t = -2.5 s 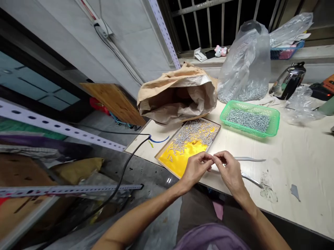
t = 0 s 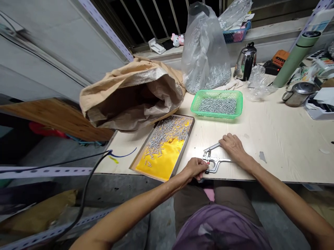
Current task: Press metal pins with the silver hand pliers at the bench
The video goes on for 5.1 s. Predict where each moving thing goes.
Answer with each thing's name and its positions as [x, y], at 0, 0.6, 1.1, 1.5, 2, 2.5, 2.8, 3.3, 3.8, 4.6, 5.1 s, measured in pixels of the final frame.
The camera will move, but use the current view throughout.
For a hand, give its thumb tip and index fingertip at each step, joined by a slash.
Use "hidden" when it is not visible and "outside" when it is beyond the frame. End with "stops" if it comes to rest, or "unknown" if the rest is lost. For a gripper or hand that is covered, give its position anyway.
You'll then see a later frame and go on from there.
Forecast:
silver hand pliers: [216, 158] [216, 162] [218, 165] [218, 165] [220, 164] [218, 161] [210, 162] [205, 161] [212, 160] stops
left hand: [211, 166]/[207, 169] [211, 172]/[207, 175] [213, 170]/[207, 175] [211, 167]/[208, 165] [218, 168]/[222, 152] [218, 162]/[215, 156] [212, 153]/[212, 148] [194, 157]/[194, 157] [191, 150]/[195, 146] [184, 114]/[187, 116] [180, 150]/[178, 155]
right hand: [222, 143]/[221, 146] [225, 146]/[223, 149] [226, 155]/[224, 153] [227, 167]/[221, 152] [225, 167]/[224, 152] [219, 159]/[221, 157] [219, 162]/[215, 157] [218, 162]/[215, 162] [224, 164]/[221, 160] stops

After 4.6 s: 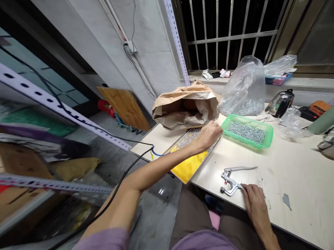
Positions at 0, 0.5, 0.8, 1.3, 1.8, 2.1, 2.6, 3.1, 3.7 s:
small metal pin: hidden hidden hidden [221, 174] [222, 177] [221, 178] [220, 182] [219, 184] hidden
left hand: [220, 131]/[220, 133] [202, 160]/[198, 163] [201, 161]/[198, 165] [221, 173]/[220, 174] [223, 177]/[219, 180] [222, 179]/[219, 181] [221, 184]/[216, 185] [221, 185]/[216, 187] [226, 182]/[226, 177]
right hand: [243, 189]/[239, 183] [241, 188]/[239, 184] [237, 184]/[236, 182] [236, 182]/[235, 181] [235, 182]/[234, 181] [235, 183]/[234, 181] [235, 186]/[239, 163] [235, 189]/[236, 165] [238, 186]/[238, 176]

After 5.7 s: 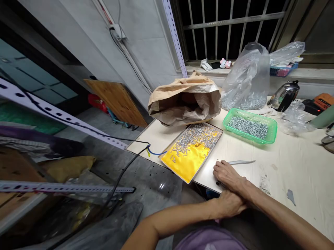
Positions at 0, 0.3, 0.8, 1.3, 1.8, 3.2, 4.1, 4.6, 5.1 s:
silver hand pliers: [229, 165] [230, 176] [230, 176] [229, 176] [230, 176] [232, 179] [237, 179] [223, 180] [222, 180]
left hand: [251, 205]/[252, 192] [218, 166]/[222, 165] [204, 156]/[202, 160] [222, 174]/[220, 177] [221, 178]/[218, 182] [228, 185]/[229, 179] [240, 189]/[244, 180] [252, 214]/[251, 195] [243, 200]/[249, 196]

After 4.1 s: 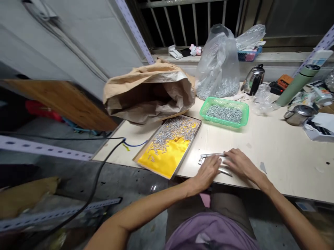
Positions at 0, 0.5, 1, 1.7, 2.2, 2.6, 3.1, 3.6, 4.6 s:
silver hand pliers: [217, 163] [205, 167] [206, 167] [207, 160] [209, 159] [212, 158] [213, 159] stops
small metal pin: hidden hidden hidden hidden hidden [200, 154] [199, 161] [206, 163] [207, 167]
left hand: [221, 171]/[223, 162] [232, 190]/[230, 174] [225, 180]/[229, 175] [179, 135]/[180, 139] [177, 139]/[178, 142] [196, 153]/[197, 155] [197, 162]/[197, 165] [206, 161]/[204, 164] [208, 167]/[204, 170]
right hand: [223, 161]/[222, 155] [207, 162]/[207, 163] [194, 153]/[192, 156] [220, 151]/[215, 149] [219, 165]/[215, 162] [222, 162]/[220, 161] [224, 162]/[222, 161] stops

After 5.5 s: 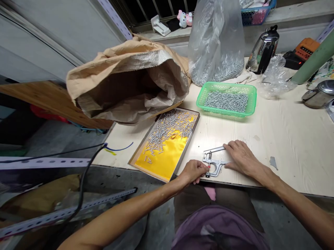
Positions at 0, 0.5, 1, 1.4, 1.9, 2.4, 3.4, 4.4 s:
silver hand pliers: [216, 160] [226, 162] [229, 162] [214, 160] [217, 153] [212, 165] [217, 162] [216, 163]
left hand: [209, 167]/[204, 174] [225, 167]/[229, 151] [227, 163]/[226, 161] [237, 181]/[238, 165] [240, 207]/[241, 193] [175, 132]/[177, 136] [210, 167]/[206, 172] [212, 172]/[204, 177]
right hand: [225, 163]/[222, 148] [227, 167]/[225, 151] [231, 161]/[232, 163] [235, 150]/[233, 146] [207, 167]/[208, 167] [220, 111]/[218, 108] [234, 168]/[232, 170] [226, 168]/[220, 144]

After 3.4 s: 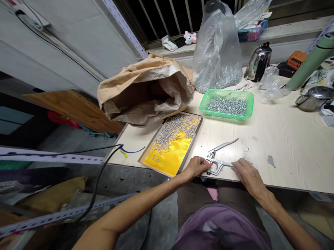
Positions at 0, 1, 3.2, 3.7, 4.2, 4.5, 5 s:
left hand: [212, 165]/[208, 170] [214, 170]/[206, 175] [240, 182]/[239, 167] [187, 141]/[190, 141] [184, 134]/[186, 138] [181, 138]/[184, 141] [208, 160]/[207, 162]
right hand: [234, 166]/[232, 168] [227, 167]/[221, 144] [208, 160]/[208, 158] [211, 118]/[209, 117] [225, 160]/[222, 160] [233, 167]/[229, 166] [232, 167]/[228, 167]

